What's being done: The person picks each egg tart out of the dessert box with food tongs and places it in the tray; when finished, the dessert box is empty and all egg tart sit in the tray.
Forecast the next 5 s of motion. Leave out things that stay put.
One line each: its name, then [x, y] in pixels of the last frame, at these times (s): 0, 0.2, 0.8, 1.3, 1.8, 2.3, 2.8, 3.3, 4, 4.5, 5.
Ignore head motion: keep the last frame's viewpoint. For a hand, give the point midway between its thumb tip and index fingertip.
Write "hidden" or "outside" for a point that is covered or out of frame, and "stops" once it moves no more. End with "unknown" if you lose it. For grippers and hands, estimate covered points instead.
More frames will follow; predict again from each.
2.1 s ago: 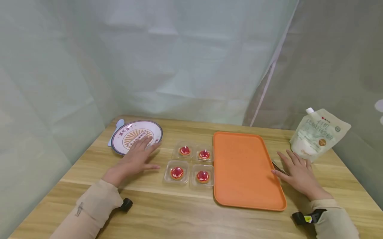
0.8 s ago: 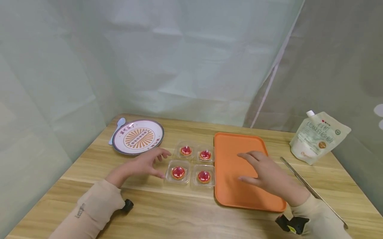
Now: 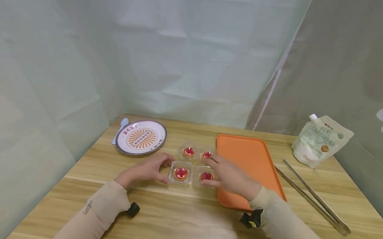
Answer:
clear plastic dessert box lid: [181, 172] [181, 172] [181, 172] [181, 172] [181, 171] [181, 171] [181, 171] [181, 170] [184, 165] [189, 169] [189, 173]
left hand: [166, 172] [165, 173] [167, 174] [167, 174] [167, 174] [168, 174] [168, 175] [167, 175] [171, 167] [179, 171] [182, 174]
right hand: [194, 173] [187, 172] [175, 170] [171, 172] [170, 173] [170, 172] [169, 172] [169, 169] [180, 165] [184, 167] [187, 170]

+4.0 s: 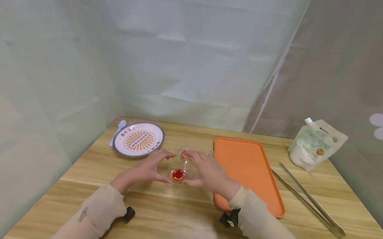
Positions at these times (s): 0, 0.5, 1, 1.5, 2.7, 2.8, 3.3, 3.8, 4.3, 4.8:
clear plastic dessert box lid: [181, 168] [186, 172] [186, 176] [184, 181] [171, 204] [170, 204] [169, 204] [168, 207] stops
left hand: [168, 169] [176, 174] [179, 177] [177, 183] [155, 202] [155, 202] [155, 202] [158, 193] [172, 181] [188, 177]
right hand: [177, 168] [181, 169] [184, 173] [185, 178] [171, 204] [171, 205] [171, 206] [172, 203] [182, 192] [193, 179]

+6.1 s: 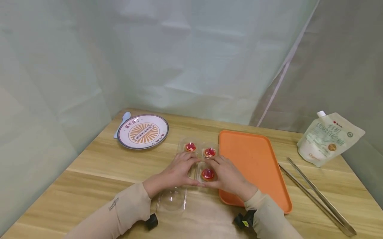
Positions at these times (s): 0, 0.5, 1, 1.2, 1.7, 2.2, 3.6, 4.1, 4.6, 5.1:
left hand: [194, 173] [194, 173] [193, 175] [193, 174] [193, 175] [193, 175] [194, 172] [197, 170] [200, 173] [200, 180]
right hand: [196, 173] [196, 173] [195, 174] [195, 174] [193, 172] [193, 173] [198, 167] [206, 165] [210, 168] [212, 177]

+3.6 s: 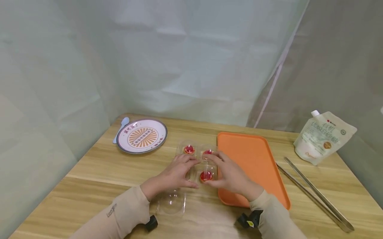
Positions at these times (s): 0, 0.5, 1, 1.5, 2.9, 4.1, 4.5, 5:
clear plastic dessert box lid: [208, 171] [206, 169] [206, 173] [205, 180] [205, 202] stops
left hand: [193, 174] [196, 172] [200, 175] [200, 182] [192, 203] [189, 196] [186, 181] [180, 159]
right hand: [197, 169] [204, 166] [208, 169] [211, 178] [204, 205] [205, 203] [210, 193] [209, 175]

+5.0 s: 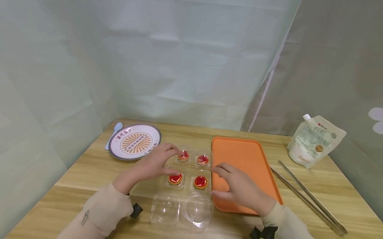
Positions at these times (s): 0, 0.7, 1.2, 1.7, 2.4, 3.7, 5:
clear plastic dessert box lid: [183, 154] [183, 154] [183, 154] [182, 153] [180, 152] [181, 149] [194, 135]
left hand: [174, 165] [168, 152] [168, 151] [168, 154] stops
right hand: [203, 181] [188, 158] [178, 150] [173, 152] [170, 154] [170, 148] [186, 133]

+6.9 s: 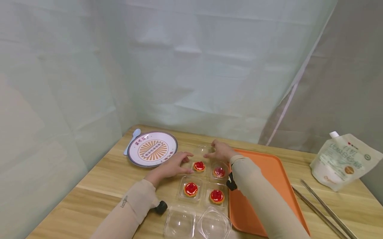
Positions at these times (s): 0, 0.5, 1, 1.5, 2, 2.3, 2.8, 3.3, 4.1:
left hand: [187, 164] [187, 164] [187, 163] [194, 159] [201, 166] [202, 167] [206, 168] stops
right hand: [201, 151] [201, 149] [203, 145] [208, 146] [213, 156] [213, 162] [211, 167] [208, 170] [213, 165]

